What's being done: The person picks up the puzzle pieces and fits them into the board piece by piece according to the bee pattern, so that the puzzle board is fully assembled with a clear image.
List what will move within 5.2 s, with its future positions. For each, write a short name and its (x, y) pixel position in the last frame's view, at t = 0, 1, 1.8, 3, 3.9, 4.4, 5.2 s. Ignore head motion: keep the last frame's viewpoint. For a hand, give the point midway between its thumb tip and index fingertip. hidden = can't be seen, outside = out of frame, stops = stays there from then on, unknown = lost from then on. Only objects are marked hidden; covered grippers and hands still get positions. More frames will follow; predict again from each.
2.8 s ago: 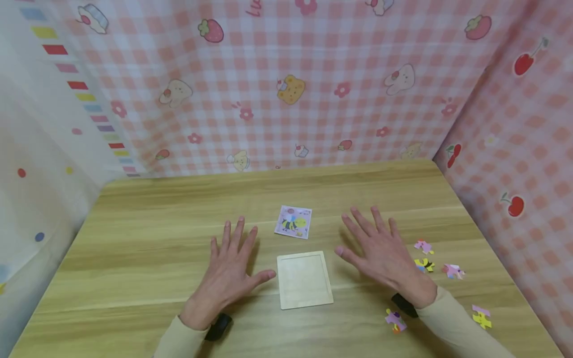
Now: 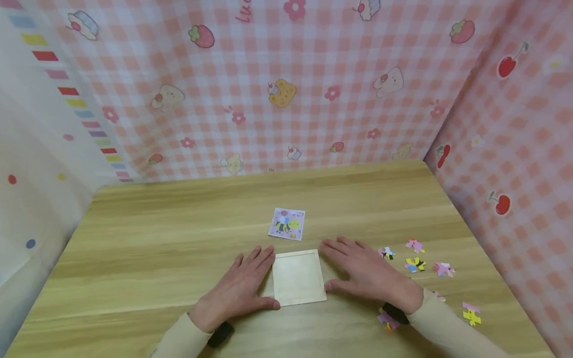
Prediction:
pink corner puzzle piece with red patch: hidden (375, 266) (375, 266) (360, 263) (340, 253) (314, 254) (288, 261)
right hand: (319, 263) (377, 240) (371, 254) (357, 259) (337, 250) (313, 250) (289, 257)

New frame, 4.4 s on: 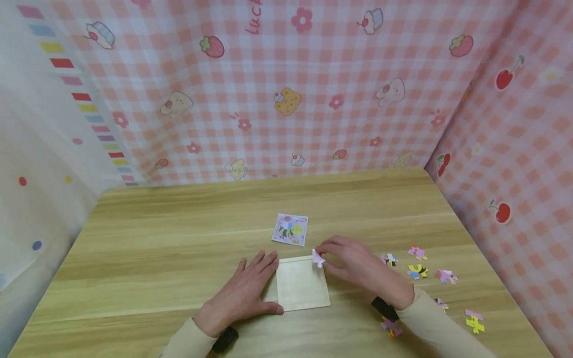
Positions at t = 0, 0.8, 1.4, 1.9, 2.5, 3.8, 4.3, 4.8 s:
pink corner puzzle piece with red patch: (318, 259) (291, 265) (287, 269) stops
right hand: (317, 254) (292, 261) (288, 265) (287, 267) (286, 270) (287, 271) (288, 272) (310, 260)

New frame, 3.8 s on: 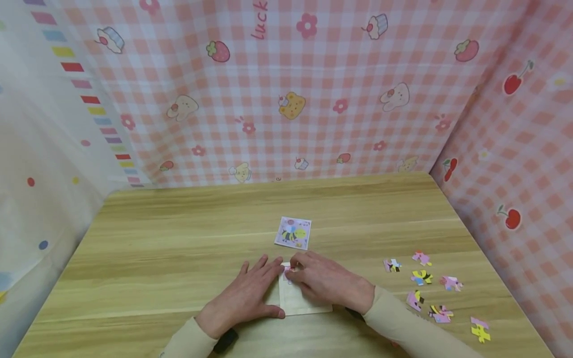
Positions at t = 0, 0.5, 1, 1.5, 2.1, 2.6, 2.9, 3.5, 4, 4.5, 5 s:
right hand: (290, 275) (291, 275) (313, 264) (350, 250) (371, 244) (382, 246) (395, 246) (418, 255) (434, 262) (440, 276) (443, 276)

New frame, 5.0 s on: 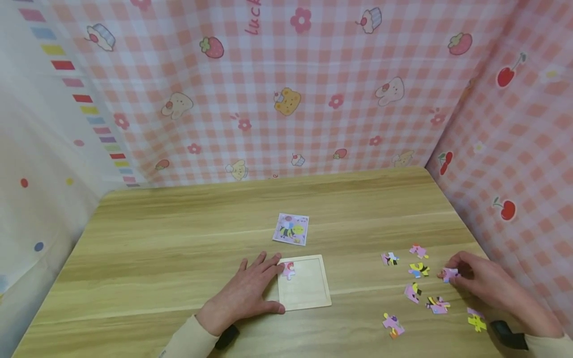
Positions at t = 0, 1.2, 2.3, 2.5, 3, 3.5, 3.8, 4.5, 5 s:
pink edge puzzle piece with red tab and blue patch: (449, 274) (390, 252) (337, 252) (330, 253) (315, 255) (304, 261) (302, 261) (299, 266) (299, 267)
right hand: (440, 269) (391, 247) (338, 248) (331, 249) (317, 250) (306, 253) (303, 253) (299, 256) (299, 256)

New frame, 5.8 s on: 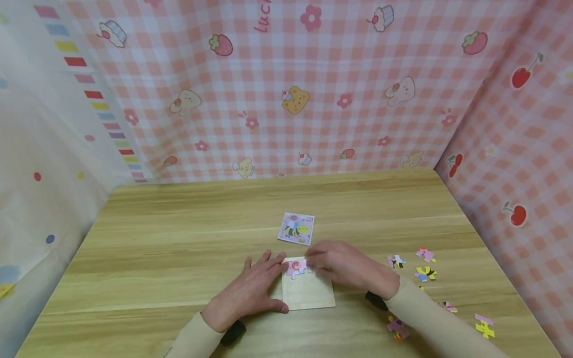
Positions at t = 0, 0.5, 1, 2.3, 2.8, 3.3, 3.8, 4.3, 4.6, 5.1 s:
right hand: (309, 263) (308, 270) (307, 271) (308, 268) (319, 260) (335, 252) (357, 244) (378, 239) (388, 237) (406, 242)

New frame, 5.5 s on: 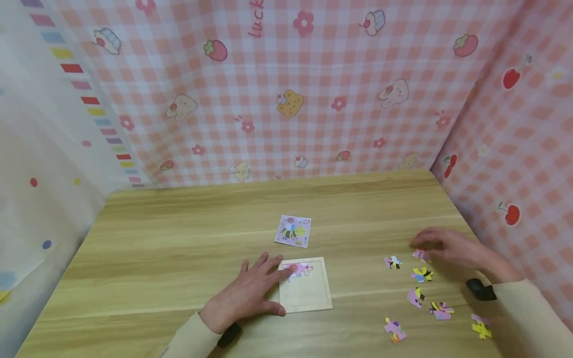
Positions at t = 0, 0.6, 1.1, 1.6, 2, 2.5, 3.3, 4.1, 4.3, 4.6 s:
pink corner puzzle piece with yellow tab: (422, 256) (422, 256) (424, 252) (418, 249) (410, 243) (396, 240) (369, 243) (344, 250) (339, 251) (333, 254)
right hand: (408, 248) (412, 251) (414, 245) (411, 241) (404, 235) (392, 234) (368, 237) (343, 242) (338, 243) (332, 246)

